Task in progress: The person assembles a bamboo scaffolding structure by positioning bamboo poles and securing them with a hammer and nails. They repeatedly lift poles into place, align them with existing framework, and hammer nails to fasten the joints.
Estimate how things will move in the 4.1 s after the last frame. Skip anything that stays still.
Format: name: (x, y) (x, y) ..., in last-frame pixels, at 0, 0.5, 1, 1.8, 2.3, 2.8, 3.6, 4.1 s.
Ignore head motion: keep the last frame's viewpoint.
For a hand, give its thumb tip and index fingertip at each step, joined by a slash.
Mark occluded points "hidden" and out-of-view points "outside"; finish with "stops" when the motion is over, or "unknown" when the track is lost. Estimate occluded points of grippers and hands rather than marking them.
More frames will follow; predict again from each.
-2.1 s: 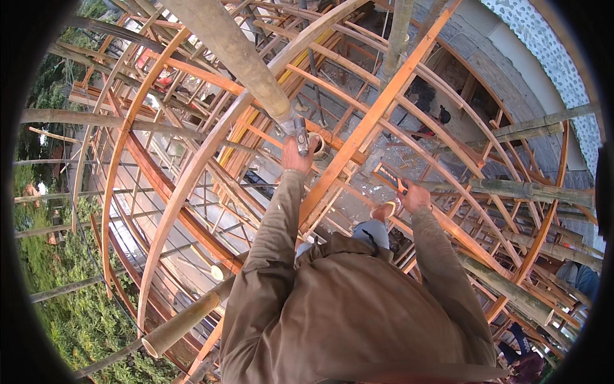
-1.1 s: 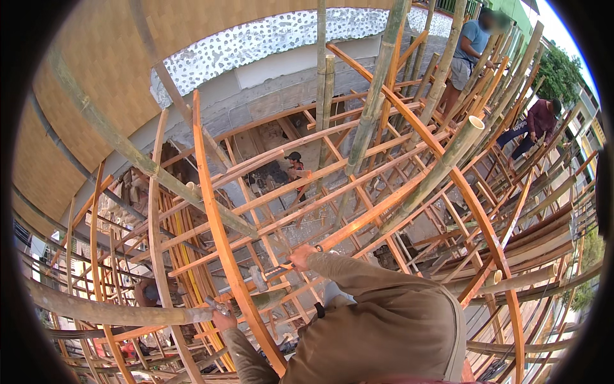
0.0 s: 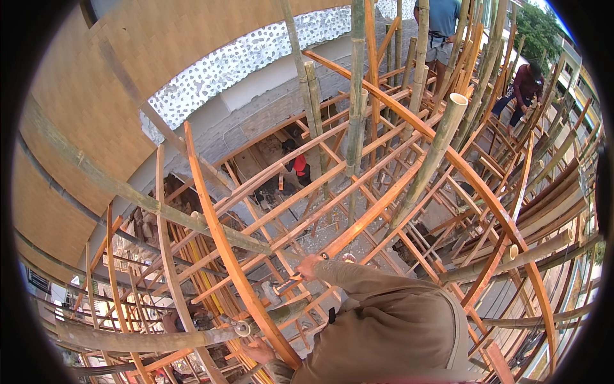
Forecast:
left hand: (255, 336)/(241, 338) (286, 338)/(279, 347) (286, 337)/(281, 348) (288, 337)/(283, 348) (288, 336)/(283, 346) (288, 337)/(282, 347) (288, 336)/(283, 346) (288, 334)/(279, 341)

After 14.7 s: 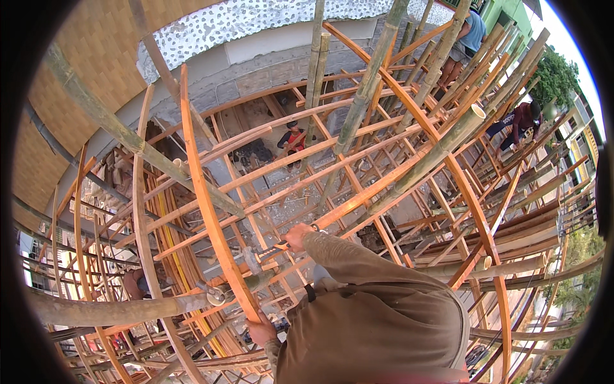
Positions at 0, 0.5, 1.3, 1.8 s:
small sledgehammer with orange and black handle: (268, 252) (267, 253) (278, 244) (277, 234)
left hand: (259, 311)/(247, 320) (259, 310)/(248, 320) (265, 307)/(258, 318) (265, 303)/(258, 311)
right hand: (292, 250)/(289, 241) (292, 250)/(288, 241) (296, 243)/(290, 231) (294, 238)/(288, 225)

